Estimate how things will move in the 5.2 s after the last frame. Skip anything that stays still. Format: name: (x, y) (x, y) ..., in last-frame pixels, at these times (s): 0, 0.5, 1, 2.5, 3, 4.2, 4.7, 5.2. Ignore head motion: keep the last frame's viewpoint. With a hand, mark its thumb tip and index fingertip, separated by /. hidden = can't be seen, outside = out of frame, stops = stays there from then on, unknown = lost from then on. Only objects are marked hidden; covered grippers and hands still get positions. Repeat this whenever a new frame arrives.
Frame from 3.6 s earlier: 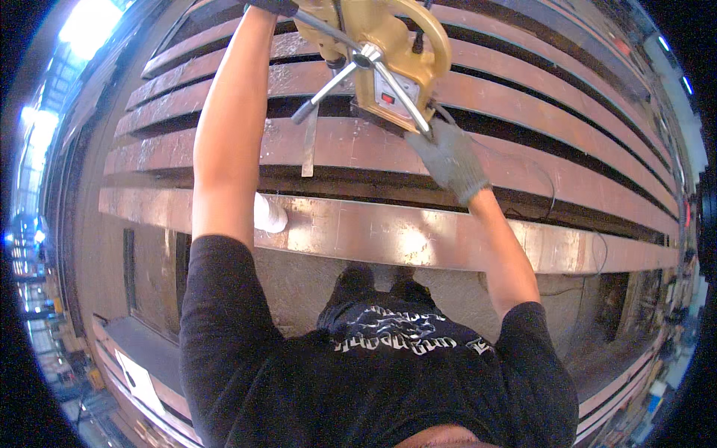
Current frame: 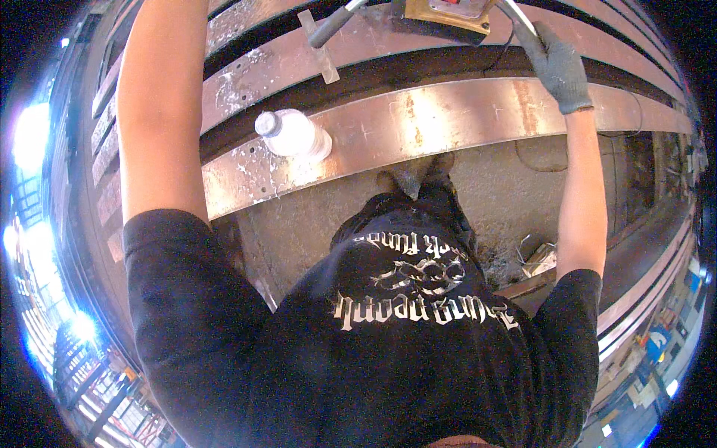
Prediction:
yellow magnetic drill with feed handle: (443, 11) (453, 15) outside outside outside outside outside outside
right hand: (516, 31)/(530, 33) (533, 19)/(544, 24) (539, 21)/(556, 23) (531, 16)/(543, 11) (549, 7)/(567, 4) (516, 30)/(540, 36) (567, 6)/(584, 13) (322, 167)/(314, 91)

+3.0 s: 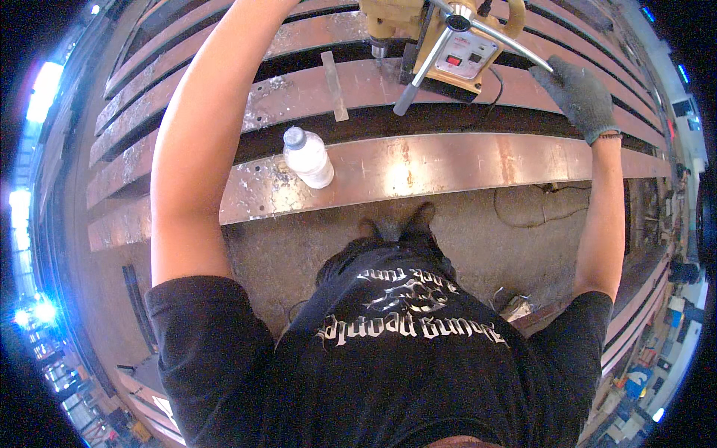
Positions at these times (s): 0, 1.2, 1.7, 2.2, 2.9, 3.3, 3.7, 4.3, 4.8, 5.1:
yellow magnetic drill with feed handle: (451, 30) (446, 25) (448, 26) (450, 21) (452, 12) (464, 19) (458, 21) stops
plastic bottle of white coolant: (308, 158) (308, 158) (308, 158) (308, 158) (371, 176) (398, 182) (397, 187) (399, 181) (403, 181) (403, 178)
right hand: (538, 72)/(554, 69) (509, 90)/(528, 96) (554, 71)/(567, 76) (329, 193)/(333, 123) (362, 162)/(358, 161) (385, 169)/(379, 170) (388, 171)/(382, 172) (390, 167)/(386, 166) (395, 163)/(391, 168) (396, 161)/(393, 163)

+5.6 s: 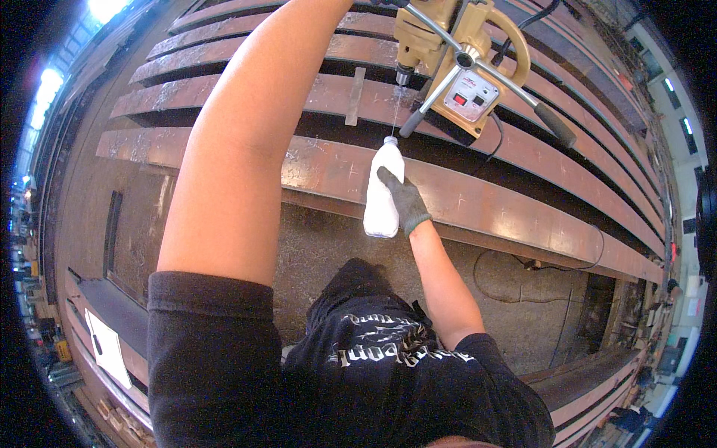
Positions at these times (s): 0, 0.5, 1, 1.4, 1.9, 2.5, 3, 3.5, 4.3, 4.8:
left hand: outside outside outside outside outside/(393, 1) outside/(396, 0) outside outside outside/(383, 2) outside/(384, 2)

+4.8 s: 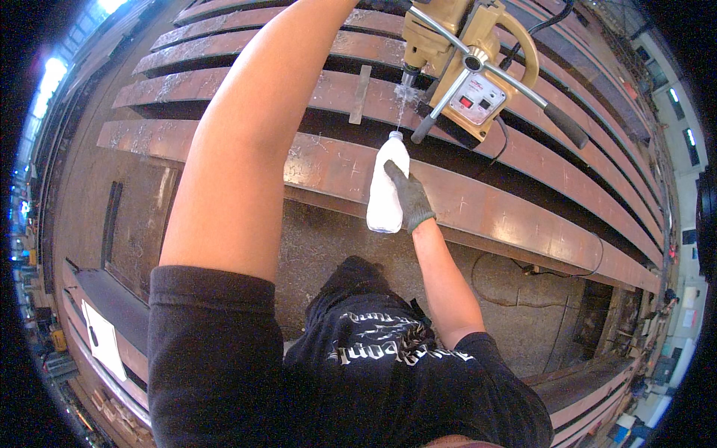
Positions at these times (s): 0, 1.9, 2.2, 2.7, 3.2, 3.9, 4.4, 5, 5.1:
yellow magnetic drill with feed handle: (470, 64) (448, 57) (448, 55) (428, 44) (415, 41) (410, 41) (412, 42) stops
plastic bottle of white coolant: (389, 185) (376, 157) (376, 157) (398, 159) (366, 159) (365, 158) (365, 157) (364, 160) (368, 163)
left hand: outside/(395, 1) outside (384, 21)/(386, 10) (400, 195)/(403, 153) (386, 160)/(395, 167) (385, 158)/(395, 169) (384, 158)/(395, 169) (385, 161)/(396, 170) (387, 164)/(397, 174)
right hand: (387, 164)/(384, 172) outside outside (348, 19)/(368, 16) (339, 17)/(367, 18) (333, 14)/(354, 19) (329, 14)/(351, 16) (334, 15)/(356, 18) (337, 17)/(359, 20)

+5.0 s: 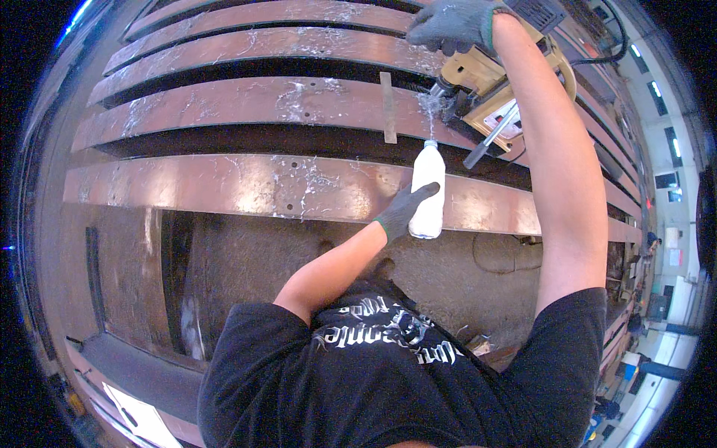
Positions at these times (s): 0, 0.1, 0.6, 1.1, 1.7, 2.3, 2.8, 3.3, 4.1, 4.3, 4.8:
yellow magnetic drill with feed handle: (499, 86) (501, 88) (532, 78) (522, 81) (524, 81) (523, 80) (529, 84) (500, 85) (506, 84) (507, 85) (525, 83)
left hand: (437, 185)/(438, 188) (437, 187)/(438, 191) (428, 186)/(433, 190) (421, 182)/(431, 189) (426, 186)/(435, 191) (423, 184)/(432, 189) (426, 181)/(434, 190) (443, 191)/(439, 188) (438, 190)/(440, 192) (438, 189)/(439, 189) (425, 189)/(432, 194)
right hand: (412, 36)/(420, 36) (416, 38)/(424, 38) (402, 47)/(405, 37) (389, 45)/(386, 32) (385, 45)/(387, 36) (386, 48)/(386, 35) (395, 45)/(389, 32) (413, 48)/(418, 45) (406, 49)/(412, 43) (405, 50)/(412, 44) (386, 52)/(401, 46)

